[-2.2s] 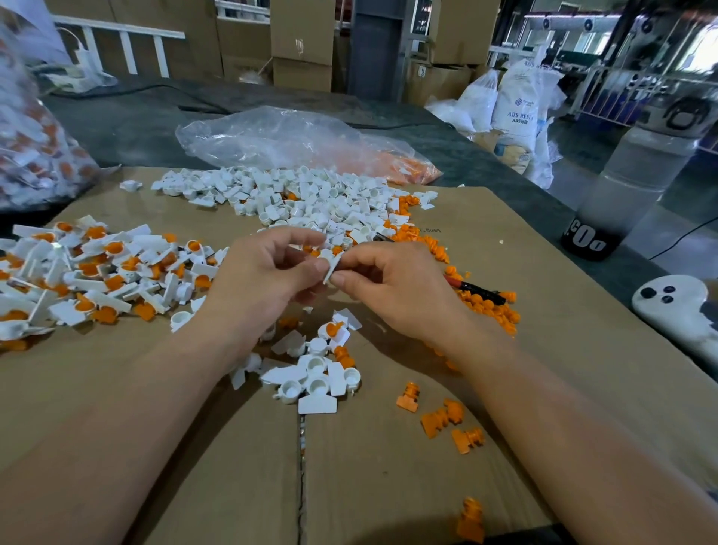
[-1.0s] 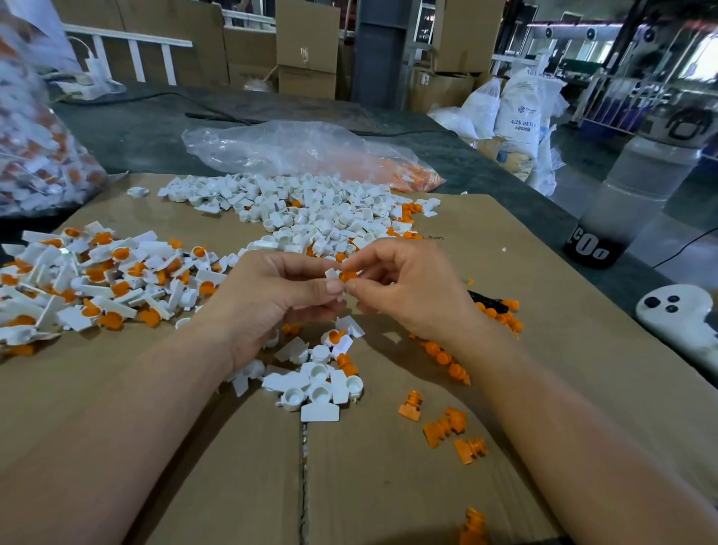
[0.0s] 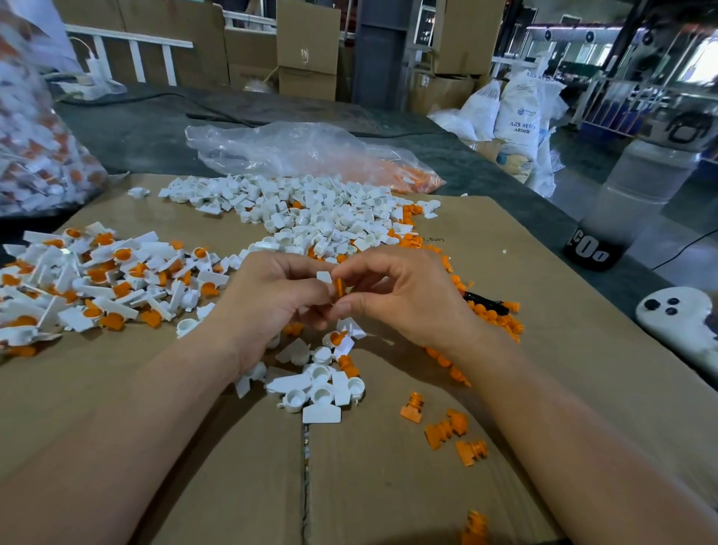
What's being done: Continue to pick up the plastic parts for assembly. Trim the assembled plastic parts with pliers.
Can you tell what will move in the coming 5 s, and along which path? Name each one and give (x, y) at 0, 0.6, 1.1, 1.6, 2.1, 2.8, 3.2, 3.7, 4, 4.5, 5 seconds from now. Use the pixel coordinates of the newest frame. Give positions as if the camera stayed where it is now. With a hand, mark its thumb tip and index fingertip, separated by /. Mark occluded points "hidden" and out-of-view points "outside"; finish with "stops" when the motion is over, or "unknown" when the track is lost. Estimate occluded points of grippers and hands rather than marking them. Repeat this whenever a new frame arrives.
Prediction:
pliers with taped red and black handles: (475, 299) (475, 299) (475, 299) (475, 299) (475, 299) (475, 299) (475, 299) (475, 299) (475, 299) (408, 289) (395, 274)
white plastic tabbed socket: (324, 278) (322, 270) (329, 276) (326, 273) (324, 273) (324, 273) (331, 278) (330, 278) (316, 265) (304, 260) (301, 259)
orange plastic plug: (339, 287) (333, 280) (343, 287) (338, 280) (337, 277) (337, 281) (344, 288) (344, 290) (330, 269) (319, 262) (316, 262)
left hand: (338, 294)/(352, 281) (335, 292)/(331, 276) (346, 294)/(343, 286) (335, 289)/(328, 291) (333, 290)/(329, 291) (337, 288)/(331, 284) (340, 291)/(338, 289) (343, 296)/(339, 292) (328, 279)/(324, 277) (319, 270)/(314, 267) (314, 271)/(310, 258)
right hand: (327, 309)/(325, 283) (326, 297)/(324, 264) (343, 286)/(338, 289) (340, 281)/(333, 285) (332, 290)/(325, 264) (337, 289)/(325, 267) (342, 291)/(341, 282) (341, 293)/(343, 284) (364, 270)/(365, 260) (400, 314)/(424, 284) (404, 293)/(413, 275)

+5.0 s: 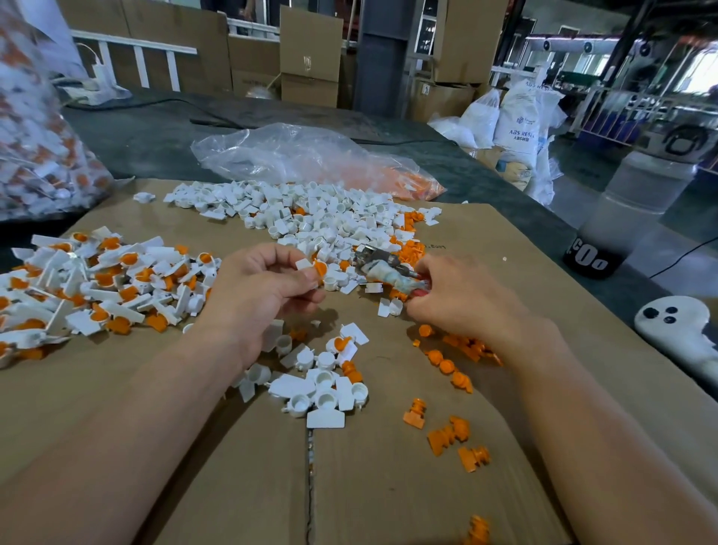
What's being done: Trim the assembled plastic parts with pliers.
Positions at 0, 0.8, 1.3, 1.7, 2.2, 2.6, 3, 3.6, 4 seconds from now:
pliers with taped red and black handles: (398, 281) (370, 274) (370, 281) (363, 285) (361, 284) (394, 268) (413, 276) (408, 284) (407, 290)
white plastic tabbed socket: (305, 265) (294, 248) (295, 254) (290, 258) (291, 255) (274, 246) hidden hidden hidden
orange plastic plug: (320, 269) (308, 246) (309, 253) (303, 257) (304, 255) (281, 249) hidden hidden hidden
left hand: (318, 277)/(314, 265) (310, 249)/(304, 248) (311, 258)/(308, 256) (304, 267)/(303, 261) (304, 266)/(301, 258) (270, 247)/(280, 237) (219, 268)/(241, 257) (319, 285)/(337, 249) (316, 290)/(343, 271)
right hand: (406, 300)/(415, 282) (374, 297)/(372, 276) (377, 303)/(380, 300) (366, 303)/(368, 301) (363, 305)/(366, 295) (379, 280)/(394, 252) (390, 291)/(418, 261) (382, 297)/(414, 274) (378, 300)/(414, 287)

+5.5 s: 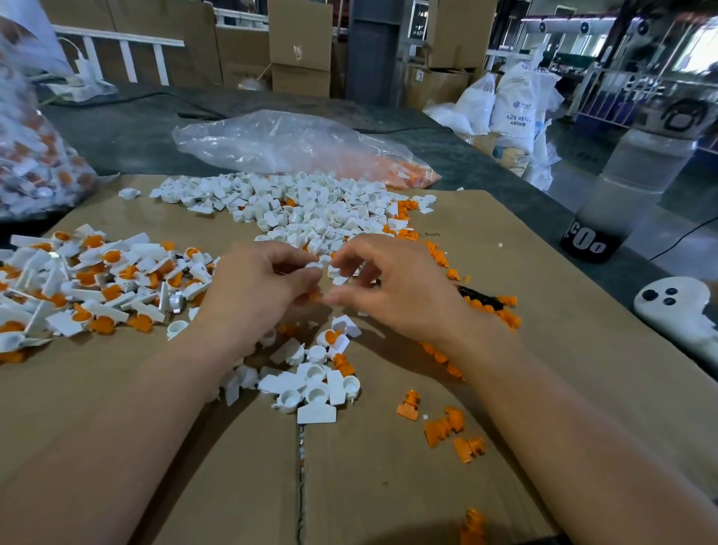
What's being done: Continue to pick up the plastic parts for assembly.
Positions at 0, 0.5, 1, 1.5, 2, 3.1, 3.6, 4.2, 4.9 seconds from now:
white plastic tabbed socket: (314, 265) (328, 269) (327, 263) (313, 255) (317, 260) (322, 273) stops
left hand: (319, 264)/(323, 259) (322, 268)/(328, 268) (329, 274)/(327, 268) (321, 265)/(313, 261) (326, 270)/(329, 254) (334, 291)/(331, 273) (335, 285)/(332, 278) (344, 292)/(335, 288) (337, 286)/(324, 282)
right hand: (316, 292)/(325, 265) (323, 274)/(311, 254) (343, 263)/(332, 258) (341, 261)/(340, 259) (334, 266)/(340, 264) (327, 290)/(322, 266) (328, 297)/(323, 264) (335, 302)/(322, 272) (338, 295)/(322, 265)

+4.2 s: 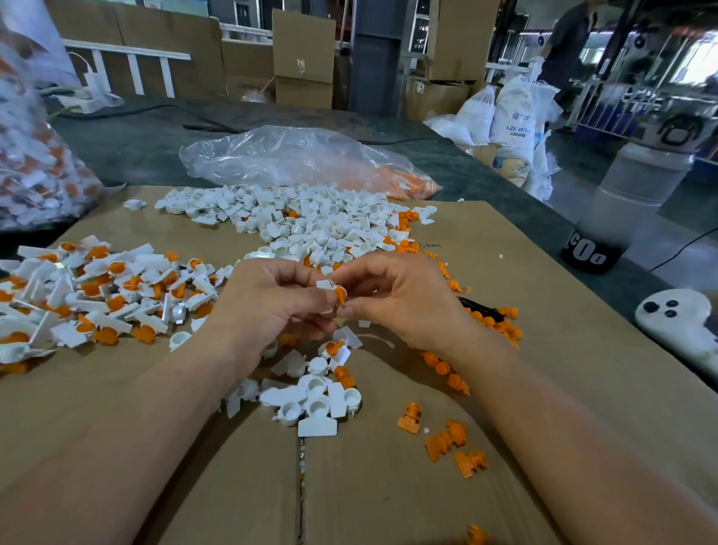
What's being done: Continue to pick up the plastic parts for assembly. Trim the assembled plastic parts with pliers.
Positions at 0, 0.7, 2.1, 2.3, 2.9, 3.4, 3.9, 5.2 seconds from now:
pliers with taped red and black handles: (469, 305) (469, 305) (469, 305) (469, 305) (469, 305) (428, 304) (403, 303) (359, 269)
white plastic tabbed socket: (325, 285) (323, 282) (328, 288) (327, 290) (318, 282) (319, 284) (306, 273) (278, 248)
orange plastic plug: (341, 294) (338, 288) (342, 298) (341, 300) (334, 289) (334, 291) (322, 277) (293, 244)
left hand: (345, 305)/(336, 301) (338, 299)/(325, 294) (340, 301)/(338, 295) (339, 302)/(337, 296) (330, 295)/(330, 293) (332, 298)/(332, 295) (318, 284)/(318, 281) (292, 246)/(289, 246)
right hand: (335, 314)/(323, 285) (339, 307)/(323, 277) (342, 298)/(334, 289) (341, 299)/(335, 292) (327, 307)/(314, 276) (329, 307)/(317, 277) (393, 333)/(414, 284) (369, 293)/(360, 266)

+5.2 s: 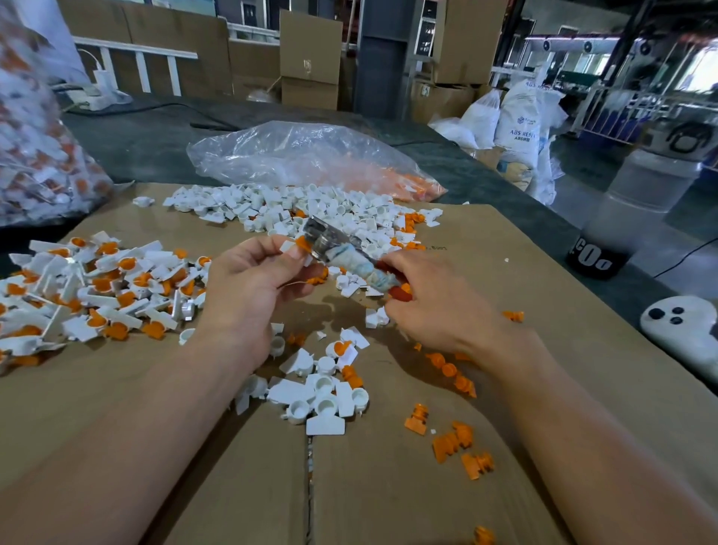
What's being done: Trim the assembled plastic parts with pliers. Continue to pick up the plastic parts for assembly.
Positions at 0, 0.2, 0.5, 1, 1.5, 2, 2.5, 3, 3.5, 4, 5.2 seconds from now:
pliers with taped red and black handles: (368, 270) (366, 273) (367, 277) (357, 281) (353, 284) (354, 282) (409, 268) (412, 282) (406, 293) (476, 301) (476, 301)
orange plastic plug: (303, 244) (304, 245) (304, 252) (297, 253) (295, 256) hidden hidden hidden hidden hidden hidden
left hand: (302, 246)/(300, 246) (304, 247)/(302, 246) (303, 251)/(303, 253) (294, 259)/(298, 253) (293, 263)/(296, 256) (294, 262)/(289, 251) (240, 258)/(252, 258) (287, 268)/(305, 241) (290, 290)/(312, 261) (300, 280)/(303, 258) (331, 305)/(330, 275)
right hand: (377, 294)/(368, 267) (375, 299)/(376, 295) (375, 300)/(382, 299) (355, 298)/(367, 295) (355, 300)/(368, 296) (348, 298)/(367, 293) (388, 278)/(417, 251) (386, 297)/(421, 268) (378, 308)/(415, 280) (336, 275)/(334, 245) (347, 276)/(326, 257)

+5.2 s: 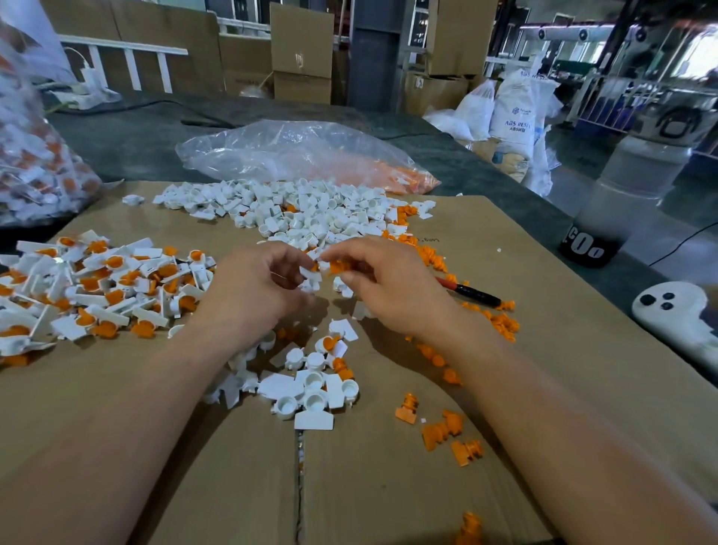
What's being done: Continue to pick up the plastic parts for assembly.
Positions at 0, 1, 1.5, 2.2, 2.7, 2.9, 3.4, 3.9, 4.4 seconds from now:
white plastic tabbed socket: (310, 276) (321, 278) (319, 266) (323, 267) (316, 269) (317, 269) (314, 272) stops
orange plastic plug: (335, 267) (330, 282) (328, 273) (334, 276) (327, 280) stops
left hand: (322, 298)/(319, 268) (338, 302)/(332, 267) (335, 280)/(334, 251) (330, 277)/(332, 253) (326, 281)/(320, 273) (327, 289)/(318, 282) (328, 292)/(317, 286) (327, 291)/(320, 284) (327, 292)/(323, 285)
right hand: (337, 269)/(316, 250) (332, 280)/(323, 277) (326, 269)/(336, 263) (325, 283)/(318, 253) (313, 303)/(327, 266) (317, 303)/(331, 262) (324, 303)/(318, 275) (324, 289)/(316, 260) (323, 292)/(313, 266)

